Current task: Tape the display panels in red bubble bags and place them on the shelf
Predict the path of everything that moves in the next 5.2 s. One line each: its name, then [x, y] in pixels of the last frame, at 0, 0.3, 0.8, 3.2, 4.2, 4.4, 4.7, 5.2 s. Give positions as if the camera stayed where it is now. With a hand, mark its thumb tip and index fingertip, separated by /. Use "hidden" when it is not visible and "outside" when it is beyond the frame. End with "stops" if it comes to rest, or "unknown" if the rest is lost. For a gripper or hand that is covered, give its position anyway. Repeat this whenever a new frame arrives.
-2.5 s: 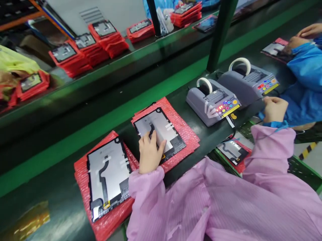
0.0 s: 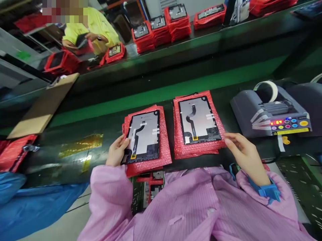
left hand: [131, 138]/[128, 135] [134, 144]/[128, 137] [195, 140]/[194, 133] [200, 123]/[194, 113] [201, 123]/[194, 114] [201, 122]/[194, 113] [197, 120]/[194, 114] [180, 124]/[178, 120]
right hand: [225, 140]/[222, 137] [286, 149]/[291, 151] unknown

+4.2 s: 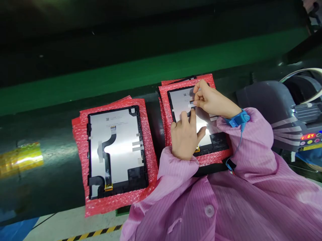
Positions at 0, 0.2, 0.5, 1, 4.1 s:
display panel on red bubble bag: [196, 120] [196, 120] [196, 120] [195, 123] [78, 149]
left hand: [203, 126]/[192, 111] [203, 125]/[192, 111] [199, 123]/[193, 112] [174, 130]/[170, 124] outside
right hand: [193, 103]/[190, 93] [194, 104]/[190, 94] [202, 100]/[202, 92] [214, 126]/[214, 121] [248, 150]/[240, 148]

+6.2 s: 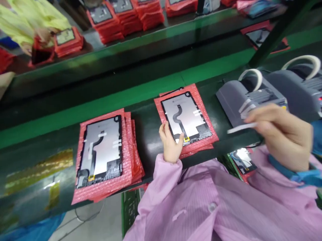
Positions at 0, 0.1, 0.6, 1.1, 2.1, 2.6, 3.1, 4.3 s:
strip of white tape: hidden [192, 126] [175, 121] [176, 122] hidden hidden hidden hidden
strip of white tape: hidden hidden hidden hidden [316, 114] [197, 108] [180, 108] [179, 109]
left hand: [182, 133]/[168, 121] [182, 133]/[168, 121] [181, 132]/[171, 123] [181, 133]/[177, 124] [187, 122]/[181, 112] stops

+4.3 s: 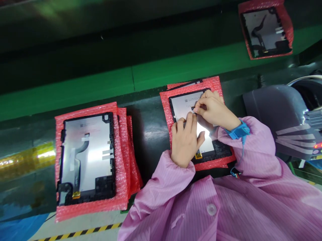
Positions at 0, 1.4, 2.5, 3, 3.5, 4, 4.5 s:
display panel on red bubble bag: [198, 125] [195, 130] [84, 168] stops
display panel on red bubble bag: [266, 31] [266, 31] [266, 31] [245, 53] [224, 75] [199, 123] [198, 122]
left hand: [204, 131]/[195, 115] [181, 136]/[174, 127] [190, 51]/[183, 54] unknown
right hand: [196, 109]/[196, 113] [206, 144]/[211, 128] [231, 121]/[225, 118] [234, 120]/[228, 118] [264, 112]/[238, 112] [297, 172]/[299, 168] unknown

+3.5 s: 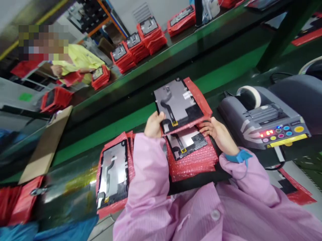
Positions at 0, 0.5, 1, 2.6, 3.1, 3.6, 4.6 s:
display panel on red bubble bag: [177, 104] [183, 135] stops
strip of white tape: hidden hidden hidden [245, 164] [234, 152] [224, 143] [174, 123]
left hand: [167, 109]/[162, 115] [171, 145]/[164, 138] [180, 149]/[177, 141] [176, 149]/[178, 146] [179, 139]/[173, 127] [183, 137]/[177, 127] [183, 136]/[177, 126]
right hand: [210, 118]/[203, 121] [261, 161]/[270, 159] unknown

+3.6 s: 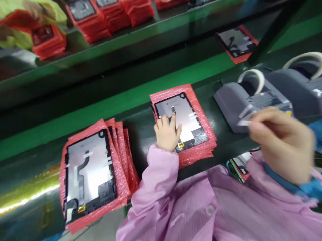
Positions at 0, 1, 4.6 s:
display panel on red bubble bag: [236, 42] [236, 42] [177, 64]
strip of white tape: [244, 123] [171, 109] hidden
left hand: [180, 125]/[174, 114] [181, 124]/[173, 113] [170, 60]/[172, 59]
right hand: [239, 135]/[236, 135] [176, 108]/[177, 112] [230, 99]/[226, 96]

